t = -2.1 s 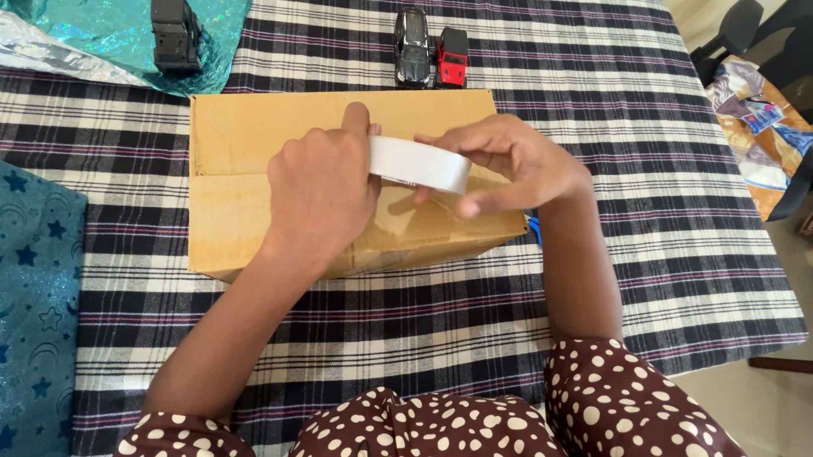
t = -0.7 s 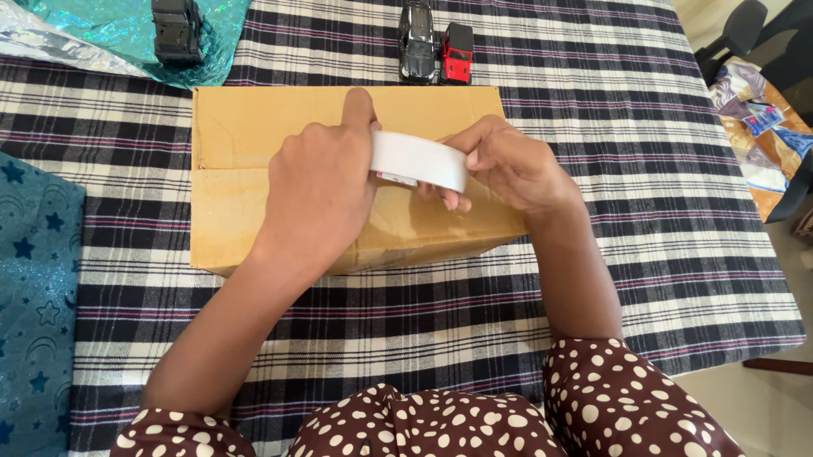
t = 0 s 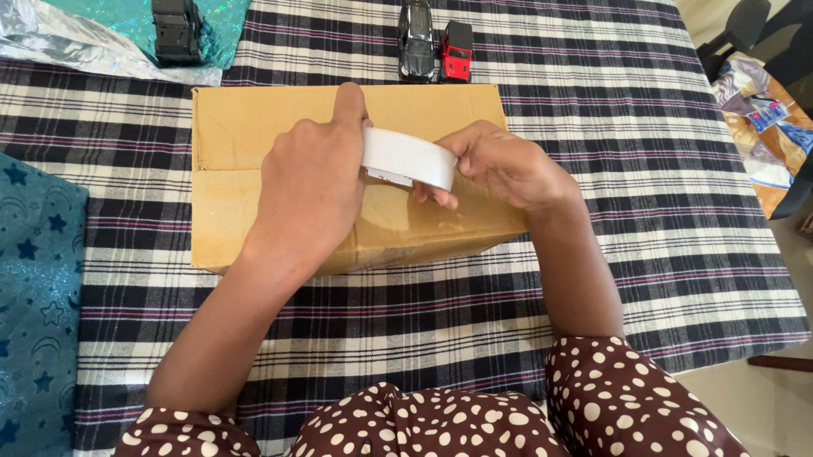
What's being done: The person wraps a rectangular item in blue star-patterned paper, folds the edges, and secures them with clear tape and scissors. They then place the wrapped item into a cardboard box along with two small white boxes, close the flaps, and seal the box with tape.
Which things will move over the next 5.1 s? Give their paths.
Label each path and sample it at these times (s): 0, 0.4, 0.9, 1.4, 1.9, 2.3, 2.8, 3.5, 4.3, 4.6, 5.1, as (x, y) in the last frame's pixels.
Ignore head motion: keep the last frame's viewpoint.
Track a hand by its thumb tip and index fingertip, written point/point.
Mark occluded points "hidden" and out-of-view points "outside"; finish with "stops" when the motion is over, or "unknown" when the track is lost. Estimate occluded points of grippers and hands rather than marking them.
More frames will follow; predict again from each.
roll of clear tape: (408, 159) (407, 160) (407, 158) (406, 160) (405, 158) (380, 144) (376, 148) (383, 150) stops
left hand: (355, 149)/(354, 116) (354, 147)/(350, 115) (352, 153)/(347, 115) (353, 151)/(345, 120) (352, 154)/(346, 120) (338, 137)/(327, 101) (334, 129)/(333, 89) (338, 137)/(329, 90) (334, 135)/(324, 87) (335, 132)/(325, 92) (333, 130)/(324, 82)
right hand: (468, 167)/(432, 194) (465, 171)/(435, 191) (457, 179)/(438, 190) (459, 178)/(436, 193) (447, 173)/(432, 193) (429, 170)/(423, 133) (428, 159)/(415, 139) (408, 153)/(417, 142) (424, 158)/(450, 127) (426, 144)/(459, 122) (445, 177)/(452, 152)

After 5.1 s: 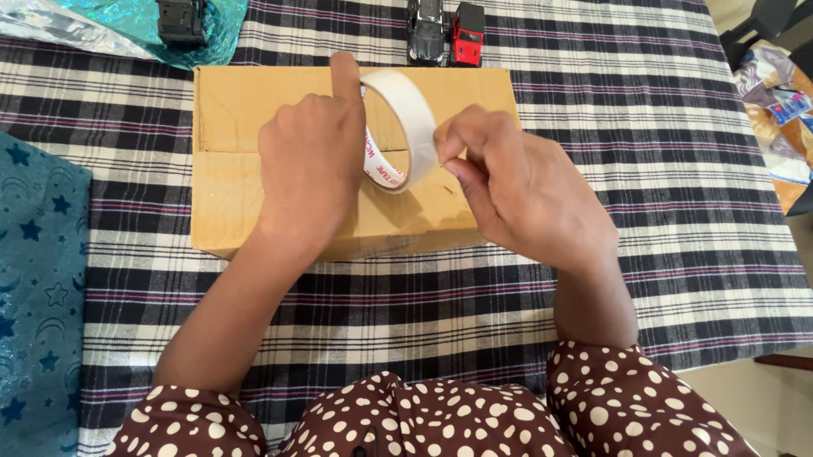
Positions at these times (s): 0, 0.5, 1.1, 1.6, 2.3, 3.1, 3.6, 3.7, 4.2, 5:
roll of clear tape: (396, 131) (398, 131) (389, 127) (433, 147) (373, 104) (337, 102) (355, 115) (338, 108) (355, 100) (346, 78)
left hand: (341, 115)/(332, 64) (341, 116)/(331, 65) (339, 104)/(329, 86) (411, 118)/(417, 108) (440, 130)/(403, 64) (385, 126)/(384, 67) (388, 154)/(399, 87) (385, 134)/(389, 64) (399, 126)/(404, 77) (401, 96)/(400, 91)
right hand: (454, 163)/(462, 135) (433, 151)/(439, 145) (461, 230)/(458, 225) (502, 147)/(507, 143) (543, 99)/(536, 103) (543, 110)/(541, 112) (553, 89)/(555, 98) (586, 102)/(580, 110) (598, 66)/(594, 75) (554, 105)/(546, 110)

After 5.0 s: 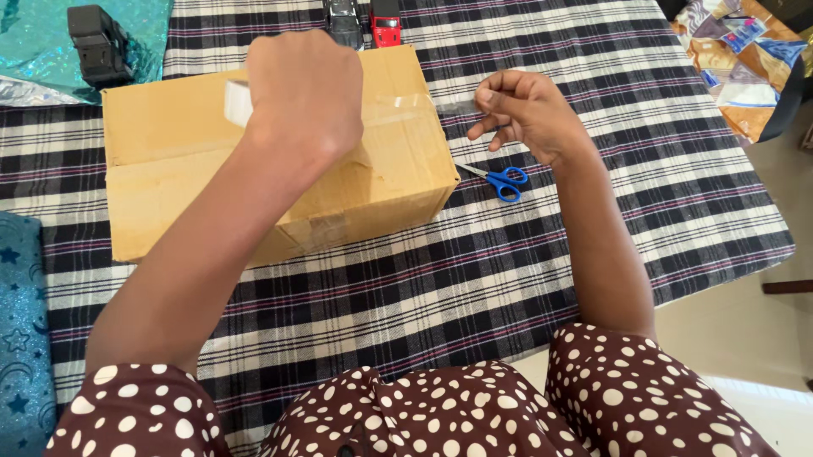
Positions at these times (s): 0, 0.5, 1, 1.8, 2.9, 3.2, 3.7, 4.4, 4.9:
roll of clear tape: (264, 104) (272, 98) (272, 94) (268, 102) (274, 108) (277, 110) (306, 116) (291, 119) (243, 108)
left hand: (324, 111)/(322, 107) (331, 114)/(327, 103) (326, 112)/(324, 107) (331, 118)/(331, 108) (341, 117)/(339, 110) (338, 123)/(336, 114) (325, 153)/(333, 100) (289, 120)/(278, 100) (269, 85)/(285, 80)
right hand: (482, 89)/(476, 96) (450, 116)/(444, 123) (439, 128)/(431, 129) (439, 123)/(431, 125) (395, 122)/(377, 95) (436, 107)/(403, 46) (406, 176)/(434, 79) (385, 203)/(397, 174) (385, 205)/(394, 176)

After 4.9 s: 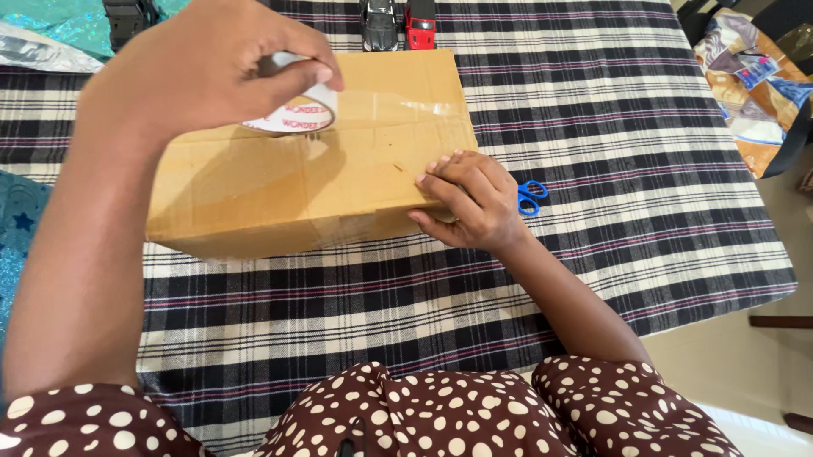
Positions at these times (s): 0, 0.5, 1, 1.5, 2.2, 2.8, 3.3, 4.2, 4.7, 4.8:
roll of clear tape: (287, 96) (265, 115) (177, 154) (190, 112) (314, 136) (254, 131) (225, 139) (177, 158) (190, 163) (194, 162)
brown cardboard box: (311, 147) (304, 161) (303, 164) (317, 144) (407, 158) (403, 148) stops
left hand: (316, 77)/(331, 73) (227, 109)/(269, 98) (164, 130)/(178, 129) (97, 116)/(154, 141) (256, 133)/(281, 159) (269, 130)/(263, 130) (184, 149)/(229, 129) (179, 156)/(170, 165) (188, 145)/(196, 153) (193, 147)/(203, 152)
right hand: (409, 206)/(422, 179) (411, 209)/(421, 183) (412, 212)/(422, 186) (424, 204)/(445, 173) (552, 152)/(577, 121) (510, 156)/(520, 103) (517, 153)/(523, 101) (519, 154)/(522, 105) (518, 155)/(521, 101) (520, 154)/(535, 97)

